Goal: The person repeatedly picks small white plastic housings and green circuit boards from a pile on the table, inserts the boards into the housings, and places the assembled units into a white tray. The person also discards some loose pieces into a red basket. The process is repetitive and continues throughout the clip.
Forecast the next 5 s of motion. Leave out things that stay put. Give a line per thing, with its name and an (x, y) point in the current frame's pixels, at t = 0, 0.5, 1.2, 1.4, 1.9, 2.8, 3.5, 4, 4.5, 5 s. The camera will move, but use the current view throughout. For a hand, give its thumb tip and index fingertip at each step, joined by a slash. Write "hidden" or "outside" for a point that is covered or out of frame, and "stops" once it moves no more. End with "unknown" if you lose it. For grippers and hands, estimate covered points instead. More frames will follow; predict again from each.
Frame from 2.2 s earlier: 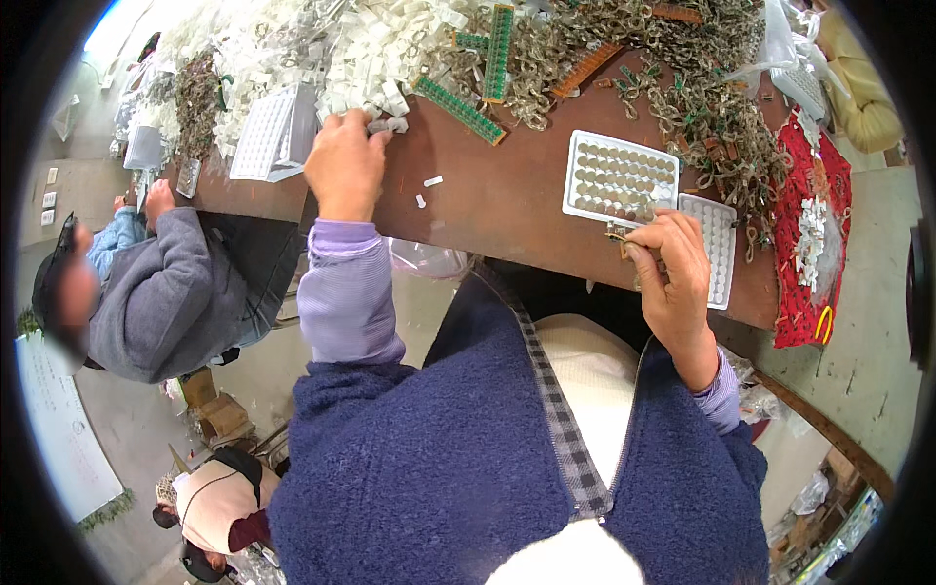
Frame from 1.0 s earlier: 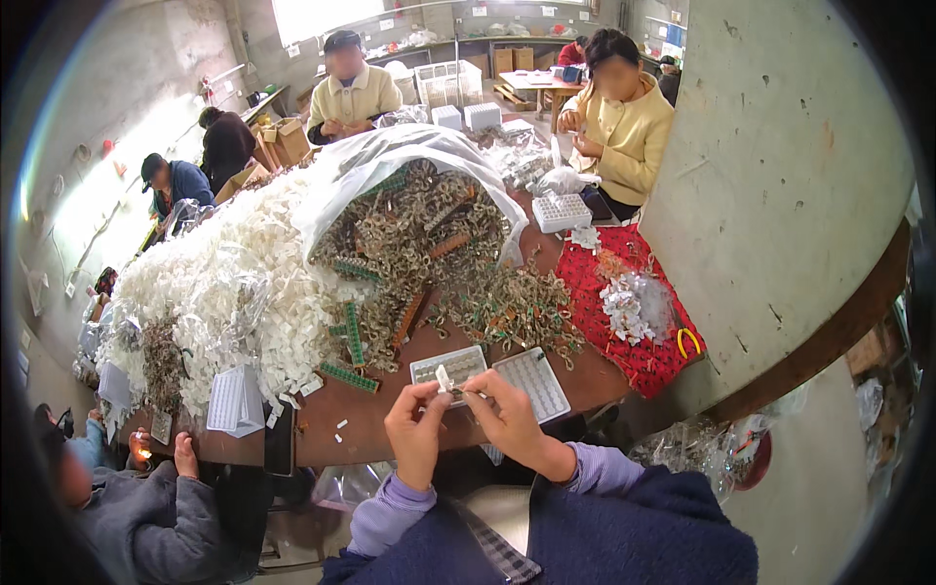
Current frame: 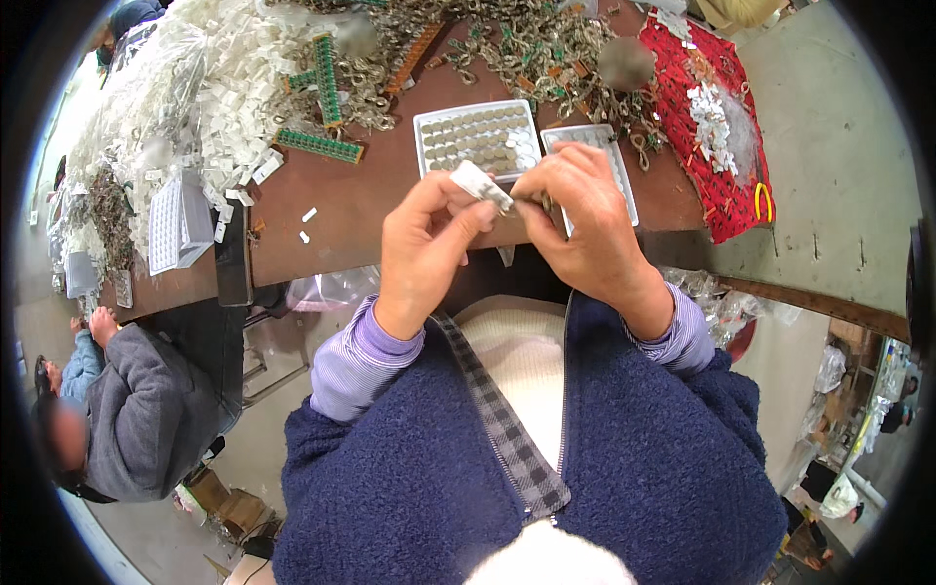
white plastic housing: (477, 184) (513, 195) (498, 174) (521, 185) (462, 169) (557, 201) (619, 196) (617, 173) (630, 187) (612, 183)
small circuit board with metal key clasp: (510, 205) (521, 240) (496, 201) (524, 216) (476, 215) (542, 250) (608, 230) (631, 194) (641, 213) (640, 207)
left hand: (490, 209)/(482, 196) (509, 224)/(509, 211) (489, 205)/(485, 173) (521, 222)/(520, 190) (456, 193)/(461, 181) (535, 214)/(547, 205) (610, 196)/(610, 195) (612, 175)/(614, 158) (623, 188)/(629, 169) (606, 187)/(616, 169)
right hand: (524, 208)/(529, 202) (523, 227)/(524, 221) (512, 196)/(520, 189) (533, 212)/(535, 198) (517, 154)/(513, 146) (572, 198)/(582, 181) (623, 218)/(641, 214) (721, 193)/(723, 186) (700, 178)/(705, 173) (701, 172)/(706, 169)

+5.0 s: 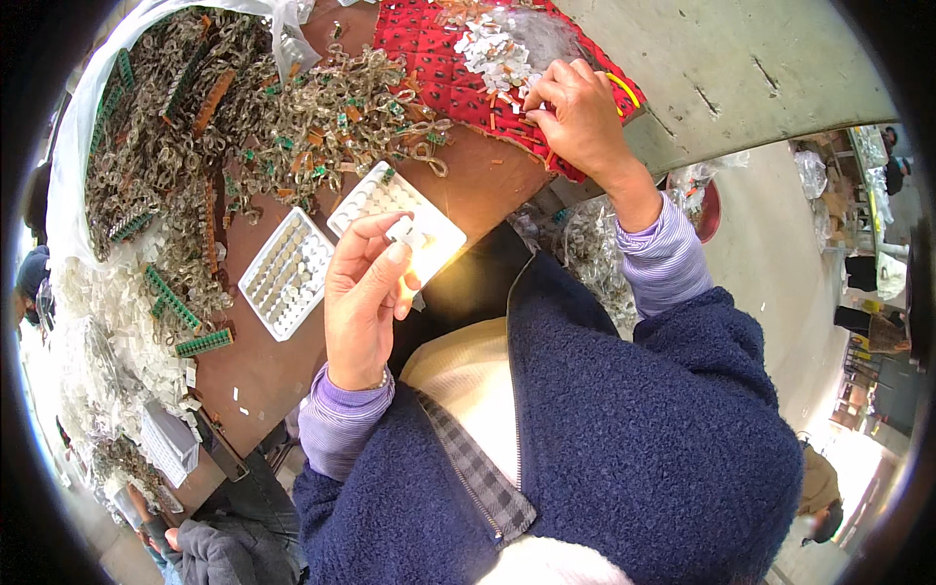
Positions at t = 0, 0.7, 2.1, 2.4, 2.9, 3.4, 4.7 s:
white plastic housing: (402, 231) (416, 209) (370, 274) (400, 272) (391, 239) (322, 272) (330, 258)
small circuit board with metal key clasp: (447, 230) (440, 223) (394, 293) (421, 287) (403, 280) (337, 321) hidden
left hand: (395, 244)/(401, 210) (405, 218)/(413, 191) (355, 284)/(368, 255) (403, 287)/(399, 257) (365, 241)/(395, 216) (295, 271)/(317, 251) (332, 272)/(321, 244)
right hand: (528, 112)/(531, 106) outside (400, 261)/(393, 260) (423, 273)/(421, 263) (533, 171)/(532, 155) (559, 179)/(551, 173) (354, 244)/(350, 245)

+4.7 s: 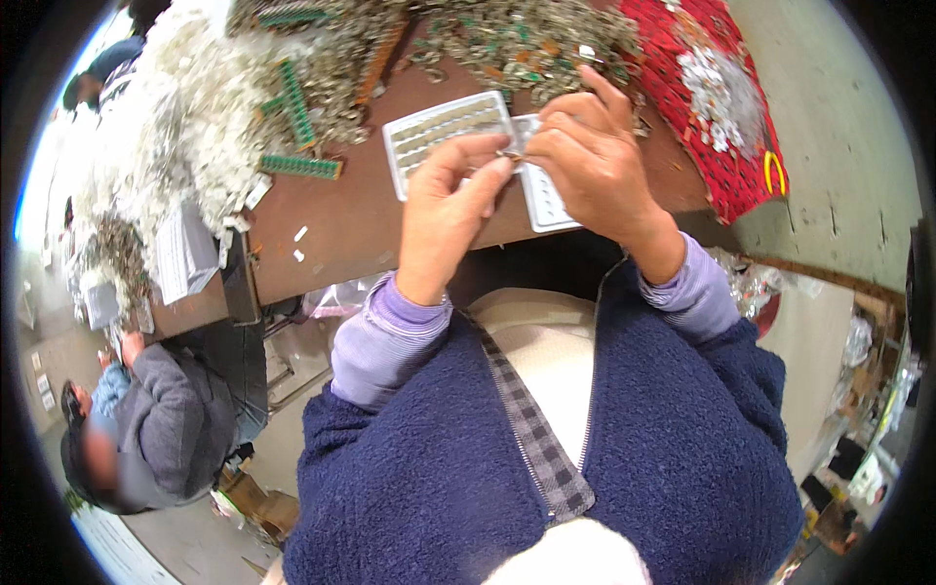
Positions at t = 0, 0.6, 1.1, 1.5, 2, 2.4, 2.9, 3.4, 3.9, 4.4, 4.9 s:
white plastic housing: hidden hidden (269, 178) (305, 161) (437, 135) (436, 137) (454, 123) (411, 170) (449, 167) (431, 157) (449, 163)
small circuit board with metal key clasp: hidden (645, 36) (531, 72) (462, 126) (464, 144) (457, 156) (464, 143) (439, 220) (466, 221) (465, 214) (473, 214)
left hand: (508, 165)/(505, 136) (229, 189)/(226, 189) (275, 181)/(264, 178) (298, 181)/(294, 153) (458, 153)/(429, 129) (450, 169)/(434, 154) (459, 154)/(452, 139) (394, 189)/(409, 167) (452, 200)/(442, 166) (431, 184)/(438, 172) (459, 194)/(455, 166)
right hand: (539, 154)/(538, 152) (646, 40)/(639, 31) (545, 79)/(535, 74) (484, 128)/(479, 128) (483, 145)/(487, 147) (478, 170)/(472, 159) (478, 162)/(477, 149) (476, 172)/(469, 167) (466, 190)/(464, 179) (502, 145)/(496, 126) (485, 172)/(484, 155)

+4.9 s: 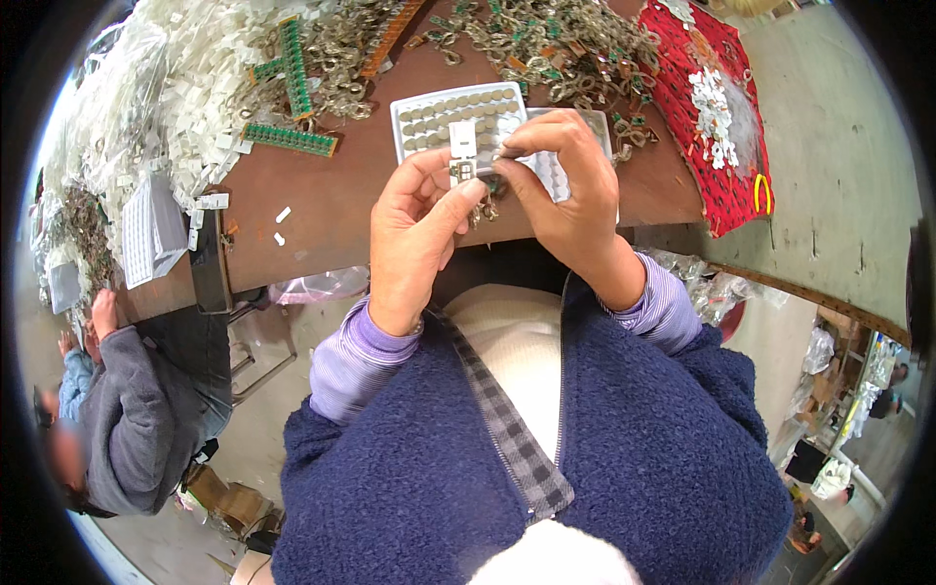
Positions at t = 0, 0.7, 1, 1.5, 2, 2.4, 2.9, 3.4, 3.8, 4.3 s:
white plastic housing: (462, 151) (541, 149) (554, 143) (601, 139) (594, 142) (591, 148) (580, 153) (569, 140) (560, 130) (505, 137)
small circuit board with metal key clasp: (483, 208) (529, 206) (553, 186) (620, 169) (606, 181) (591, 174) (574, 200) (563, 192) (552, 185) (539, 177)
left hand: (472, 185)/(466, 155) (525, 168)/(535, 153) (539, 155)/(541, 137) (599, 139)/(597, 140) (594, 148)/(597, 135) (586, 149)/(591, 148) (581, 165)/(577, 149) (566, 188)/(564, 160) (574, 134)/(564, 111) (491, 140)/(484, 117)
right hand: (501, 165)/(508, 147) (554, 148)/(567, 135) (572, 143)/(588, 138) (638, 165)/(655, 159) (666, 151)/(675, 145) (612, 166)/(624, 164) (605, 173)/(611, 142) (593, 149)/(587, 134) (598, 151)/(618, 110) (534, 150)/(538, 134)

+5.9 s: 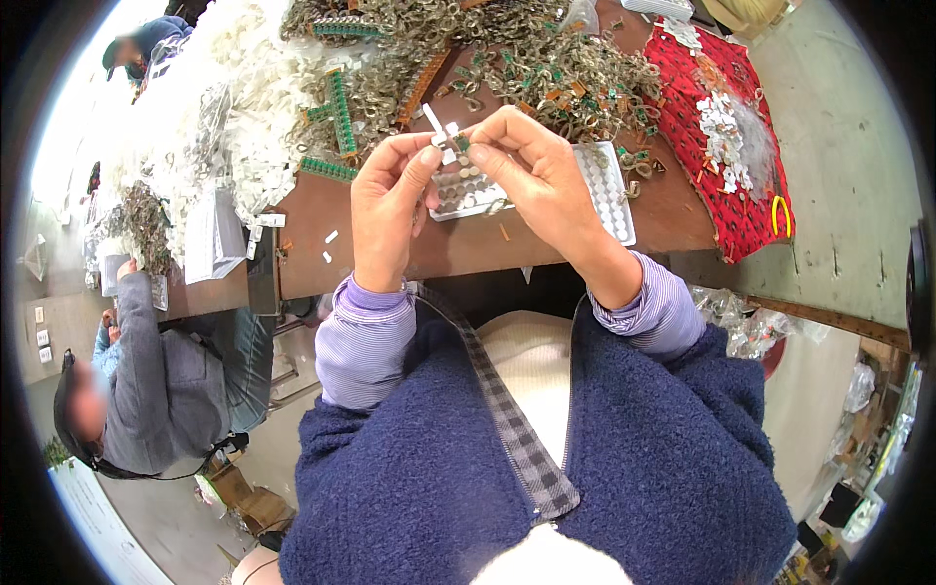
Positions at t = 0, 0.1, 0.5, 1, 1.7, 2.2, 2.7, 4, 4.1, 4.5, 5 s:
white plastic housing: (440, 130) (444, 130) (428, 156) (446, 196) (439, 206) (455, 193) (493, 198) (498, 220) (513, 201) (523, 221) (634, 206)
small circuit board with metal key clasp: (461, 146) (465, 149) (443, 178) (478, 216) (473, 248) (492, 244) (512, 249) (517, 259) (520, 250) (531, 259) (619, 241)
left hand: (428, 147)/(435, 139) (437, 153)/(440, 139) (427, 188)/(420, 163) (462, 218)/(451, 207) (439, 228)/(444, 214) (443, 215)/(457, 197) (498, 231)/(489, 199) (509, 233)/(506, 214) (507, 228)/(510, 214) (512, 235)/(520, 210) (626, 202)/(627, 208)
right hand: (469, 152)/(469, 152) (476, 155)/(475, 153) (452, 188)/(456, 186) (495, 219)/(500, 215) (497, 216)/(492, 194) (505, 180)/(501, 175) (509, 214)/(510, 205) (525, 226)/(519, 214) (534, 218)/(526, 200) (541, 211)/(554, 205) (634, 225)/(655, 219)

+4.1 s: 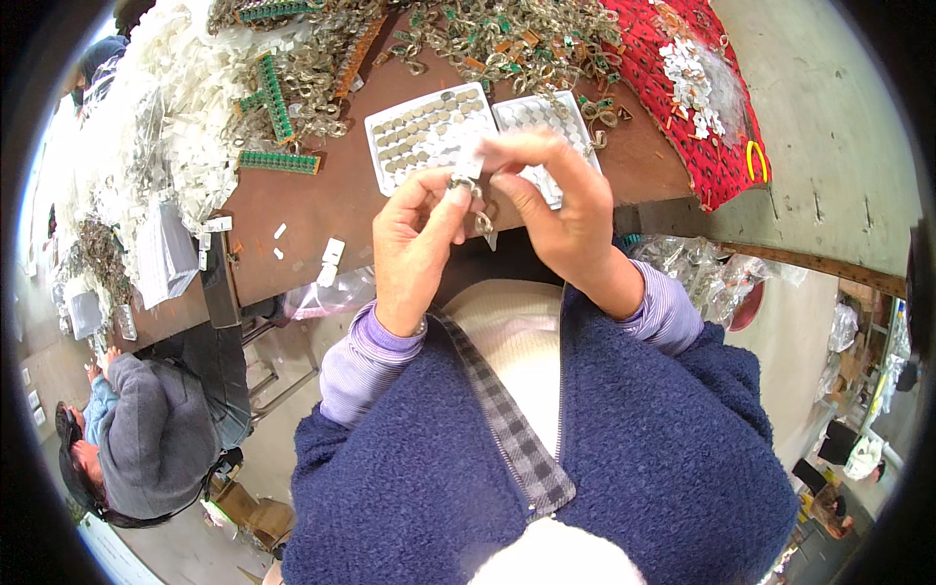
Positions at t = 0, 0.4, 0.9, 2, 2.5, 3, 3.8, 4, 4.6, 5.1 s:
white plastic housing: (468, 164) (482, 184) (603, 157) (629, 161) (575, 210) (469, 179) (483, 149) (498, 176) (467, 176) (440, 177)
small circuit board with metal key clasp: (481, 216) (495, 225) (590, 196) (579, 220) (564, 246) (463, 226) (474, 192) (482, 205) (494, 187) (505, 172)
left hand: (465, 194)/(467, 179) (471, 200)/(477, 172) (594, 153)/(595, 159) (618, 158)/(623, 150) (570, 215)/(569, 208) (432, 140)/(484, 136) (492, 130)/(507, 104) (496, 134)/(517, 129) (583, 136)/(605, 107) (502, 177)/(498, 154)
right hand: (494, 179)/(482, 160) (501, 170)/(514, 162) (605, 177)/(628, 169) (656, 150)/(661, 146) (585, 216)/(599, 214) (555, 191)/(562, 163) (660, 135)/(657, 126) (675, 142)/(668, 127) (629, 141)/(627, 133) (519, 180)/(522, 153)

